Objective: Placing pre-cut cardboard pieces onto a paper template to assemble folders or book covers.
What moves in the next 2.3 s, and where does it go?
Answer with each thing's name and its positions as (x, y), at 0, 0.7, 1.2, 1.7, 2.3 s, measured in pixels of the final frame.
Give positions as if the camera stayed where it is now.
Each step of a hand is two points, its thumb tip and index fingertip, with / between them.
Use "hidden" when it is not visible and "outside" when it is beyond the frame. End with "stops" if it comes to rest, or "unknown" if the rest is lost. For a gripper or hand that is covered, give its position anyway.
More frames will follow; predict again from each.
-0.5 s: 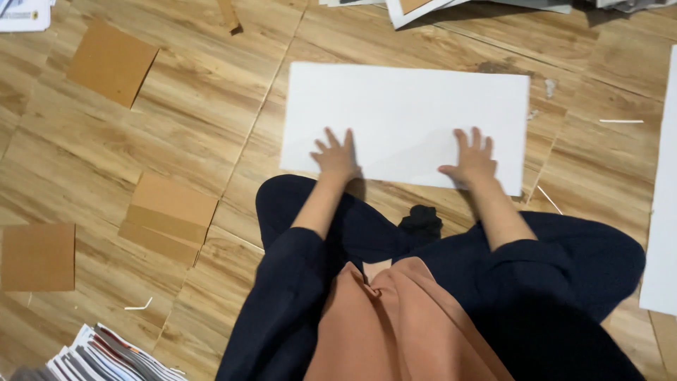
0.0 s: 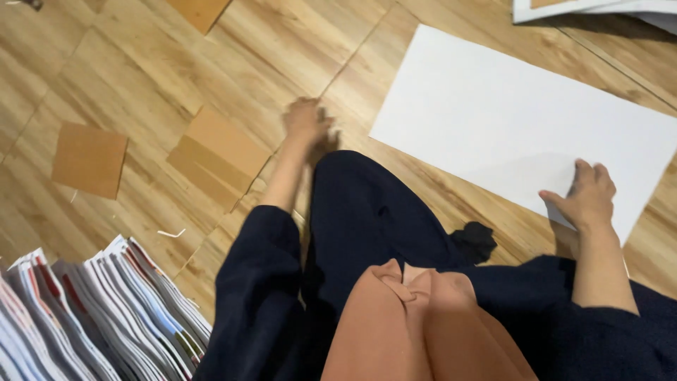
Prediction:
brown cardboard square: (199, 11) (199, 11) outside outside outside
left hand: (334, 121)/(322, 109) (213, 37)/(208, 29) (228, 6)/(229, 3) outside outside
right hand: (543, 194)/(580, 161) (360, 193)/(356, 172) (363, 176)/(363, 156) (361, 165)/(363, 151) (371, 168)/(365, 153)

